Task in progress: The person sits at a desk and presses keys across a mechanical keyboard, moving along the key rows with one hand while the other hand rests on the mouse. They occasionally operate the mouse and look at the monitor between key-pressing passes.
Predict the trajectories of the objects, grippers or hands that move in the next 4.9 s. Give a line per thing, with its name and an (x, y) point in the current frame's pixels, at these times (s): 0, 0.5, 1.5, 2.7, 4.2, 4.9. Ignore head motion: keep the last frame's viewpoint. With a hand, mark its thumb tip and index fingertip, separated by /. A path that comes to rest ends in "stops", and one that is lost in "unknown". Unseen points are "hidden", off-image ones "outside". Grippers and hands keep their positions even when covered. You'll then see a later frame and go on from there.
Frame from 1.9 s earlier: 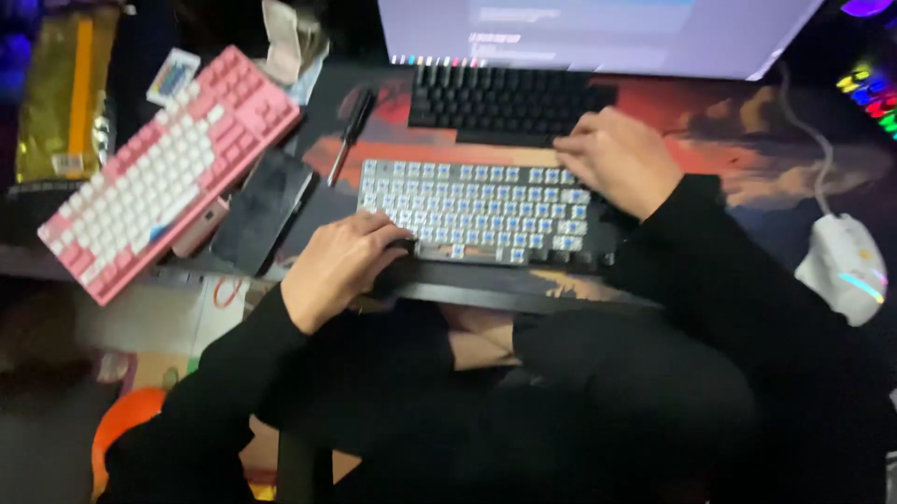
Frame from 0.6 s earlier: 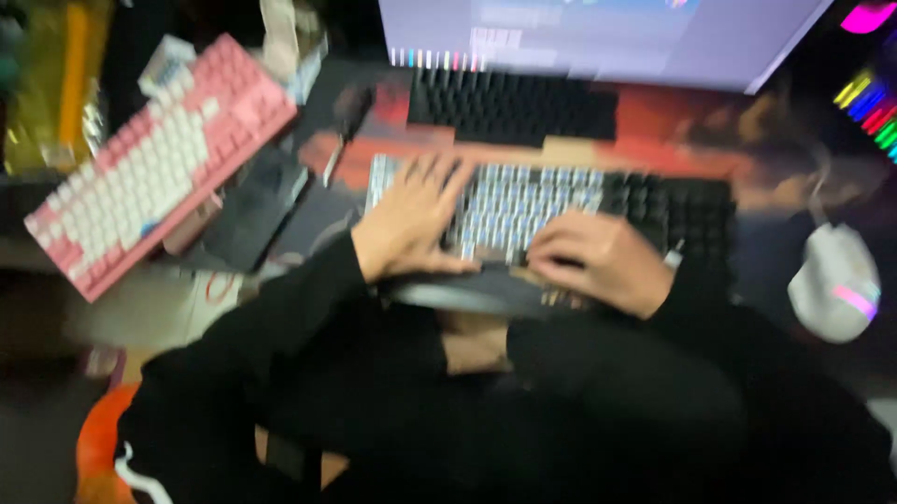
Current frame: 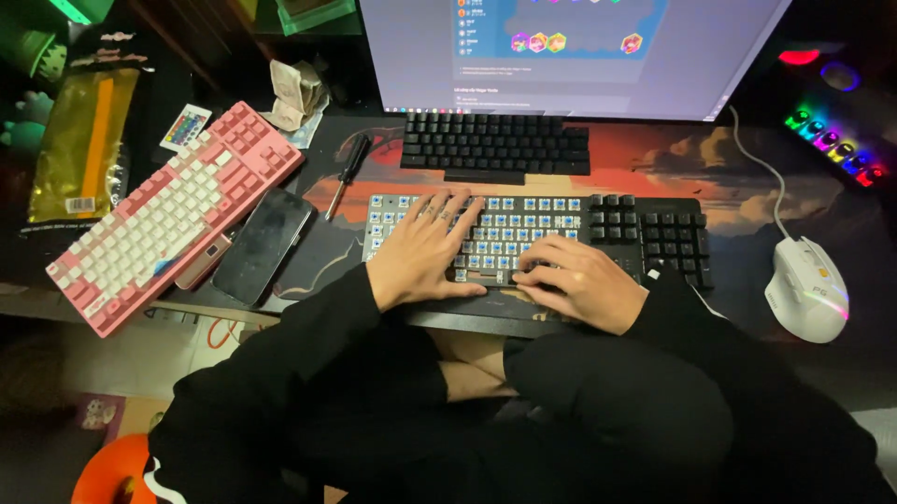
black spacebar keycap: (484, 176) (484, 176) (484, 176) (484, 176) (487, 255) (474, 285)
left hand: (481, 293)/(480, 199) (484, 298)/(480, 205) (482, 299)/(480, 205) (470, 209)/(459, 190) (452, 261)/(453, 240) (435, 292)/(439, 277)
right hand: (526, 288)/(530, 283) (518, 283)/(519, 277) (524, 283)/(522, 279) (552, 248)/(555, 233) (534, 258)/(531, 241) (517, 299)/(523, 285)

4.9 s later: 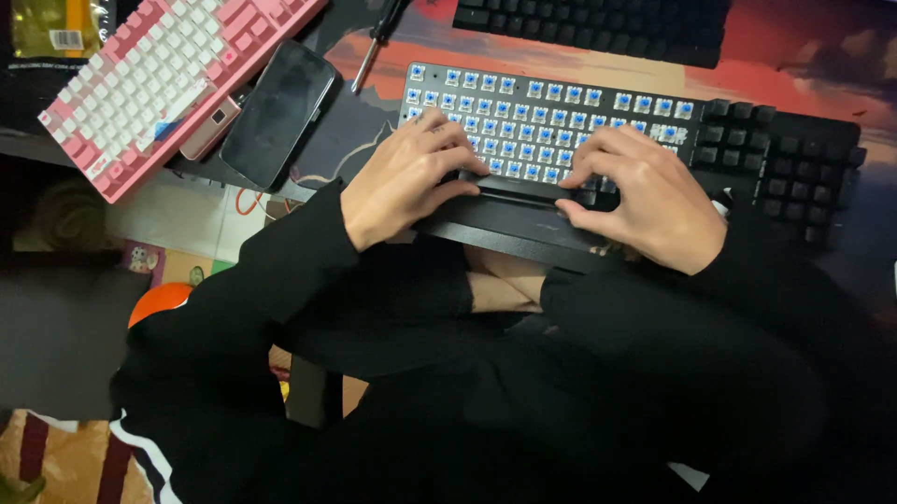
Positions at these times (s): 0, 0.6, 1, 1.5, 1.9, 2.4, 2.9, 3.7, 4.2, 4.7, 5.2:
wide black keycap: hidden hidden (466, 39) (421, 138) (419, 154) (426, 153) (419, 156) (446, 158) stops
small black keycap: hidden hidden (681, 68) (666, 162) (642, 179) (643, 176) (636, 178) (629, 188) stops
small black keycap: hidden hidden hidden hidden hidden hidden hidden hidden (495, 47) (465, 134) (455, 153)
small black keycap: hidden hidden hidden hidden hidden hidden hidden hidden hidden (664, 85) (556, 71)
left hand: (471, 189)/(478, 172) (477, 113)/(469, 94) (447, 44)/(438, 39) (404, 145)/(419, 128) (405, 156)/(417, 138) (407, 157)/(413, 141) (411, 161)/(414, 139) (480, 37)/(483, 19) (487, 50)/(481, 41) (452, 142)/(459, 129) (445, 157)/(447, 148)
right hand: (568, 209)/(579, 192) (654, 115)/(655, 96) (710, 80)/(719, 68) (709, 186)/(697, 155) (684, 202)/(664, 178) (687, 201)/(669, 176) (684, 202)/(659, 177) (677, 217)/(652, 189) (669, 65)/(675, 59) (669, 90)/(674, 74) (681, 83)/(677, 66)

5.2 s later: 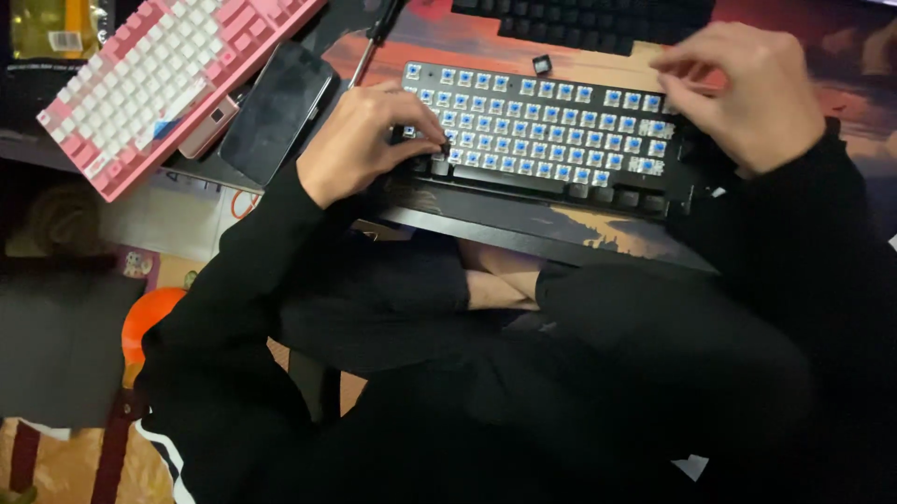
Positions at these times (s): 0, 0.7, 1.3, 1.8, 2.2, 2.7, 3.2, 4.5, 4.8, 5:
small black keycap: (542, 64) (548, 64) (602, 131) (595, 182) (590, 188) (604, 175) stops
small black keycap: hidden hidden hidden hidden hidden (497, 65) (482, 120) (461, 155) stops
small black keycap: hidden hidden hidden hidden hidden hidden (641, 56) (586, 168) stops
left hand: (434, 152)/(436, 142) (420, 165)/(427, 151) (430, 158)/(427, 153) (445, 135)/(427, 140) (485, 59)/(477, 53) (490, 68)/(484, 62) (466, 126)/(474, 113) (460, 174)/(451, 158) (450, 175)/(460, 148) (451, 176)/(459, 144)
right hand: (669, 76)/(664, 59) (550, 82)/(551, 57) (606, 160)/(599, 122) (605, 190)/(609, 179) (590, 198)/(591, 186) (624, 78)/(629, 69) (638, 67)/(640, 61) (631, 124)/(626, 107) (625, 62)/(628, 42) (621, 72)/(626, 65)

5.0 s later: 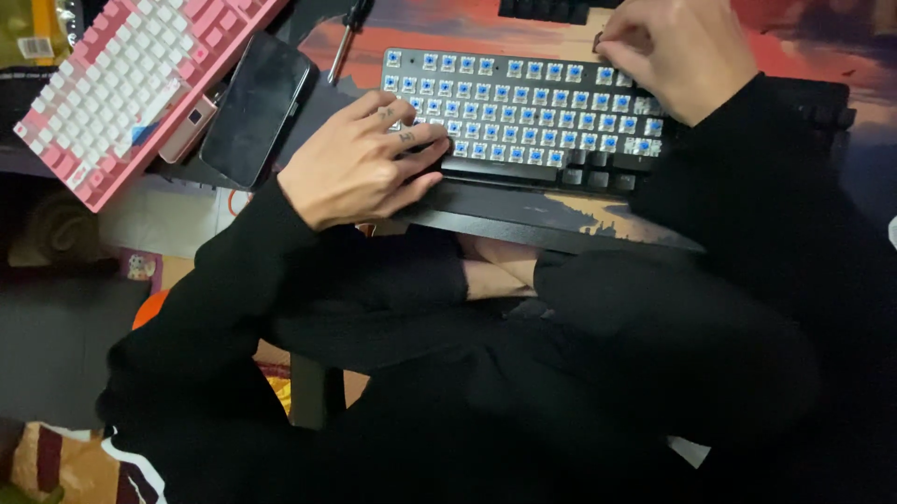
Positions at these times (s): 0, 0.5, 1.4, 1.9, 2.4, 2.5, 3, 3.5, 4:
small black keycap: (600, 43) (555, 158) (554, 161) (552, 155) stops
small black keycap: hidden hidden hidden (464, 131) (465, 147) (461, 150) (462, 152) (456, 144) (456, 144)
left hand: (434, 172)/(442, 136) (446, 64)/(448, 50) (501, 38)/(501, 27) (457, 136)/(456, 116) (458, 155)/(451, 144) (458, 156)/(451, 147) (439, 166)/(458, 146) (511, 22)/(512, 3) (514, 25)/(520, 13)
right hand: (613, 47)/(618, 38) (568, 166)/(569, 150) (570, 177)/(563, 163) (576, 173)/(561, 158) (587, 169)/(564, 145) (597, 158)/(576, 131) (642, 108)/(636, 76) (587, 25)/(586, 13) (579, 57)/(584, 49)

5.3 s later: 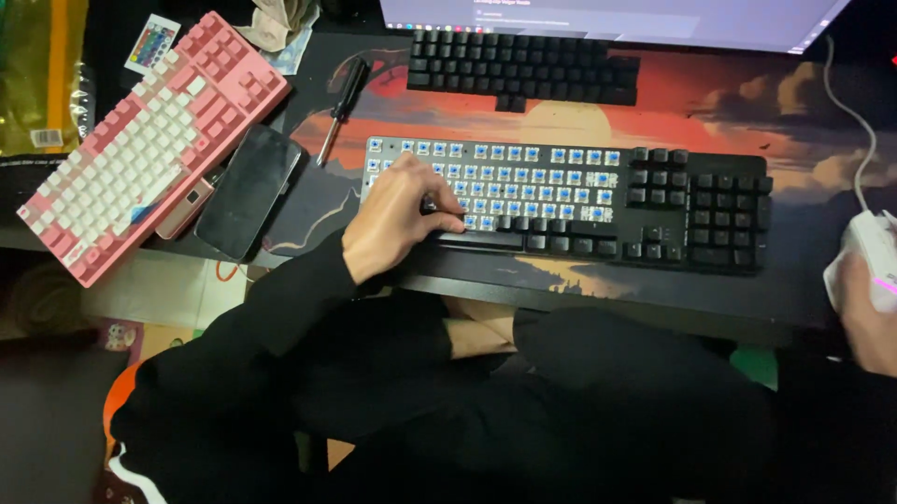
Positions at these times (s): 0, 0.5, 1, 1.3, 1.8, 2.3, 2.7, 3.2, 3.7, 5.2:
white wired mouse: (869, 262) (868, 258) (851, 264) (849, 269) (854, 264) (850, 266) (851, 264) (853, 263) (849, 263) (866, 261)
left hand: (460, 232)/(451, 218) (458, 227)/(455, 221) (456, 219)/(456, 215) stops
right hand: (851, 264)/(872, 232) (846, 264)/(876, 224) (834, 272)/(858, 230) (830, 280)/(850, 237) (835, 272)/(864, 231) (829, 275)/(856, 232) (838, 278)/(859, 231) (835, 277)/(859, 233) (833, 277)/(860, 234) (848, 269)/(881, 236)

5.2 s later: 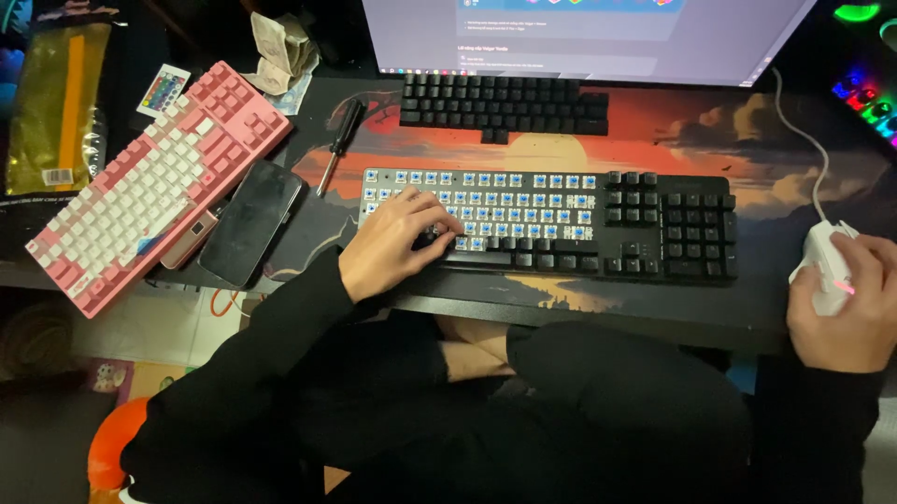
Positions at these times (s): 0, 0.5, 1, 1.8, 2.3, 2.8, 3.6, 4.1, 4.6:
white wired mouse: (828, 266) (825, 263) (825, 263) (828, 262) (811, 266) (810, 265) (822, 264) stops
right hand: (815, 276)/(839, 243) (813, 278)/(833, 239) (808, 277)/(831, 239) (811, 274)/(835, 240) (796, 279)/(815, 240) (797, 276)/(818, 238) (810, 275)/(832, 239) stops

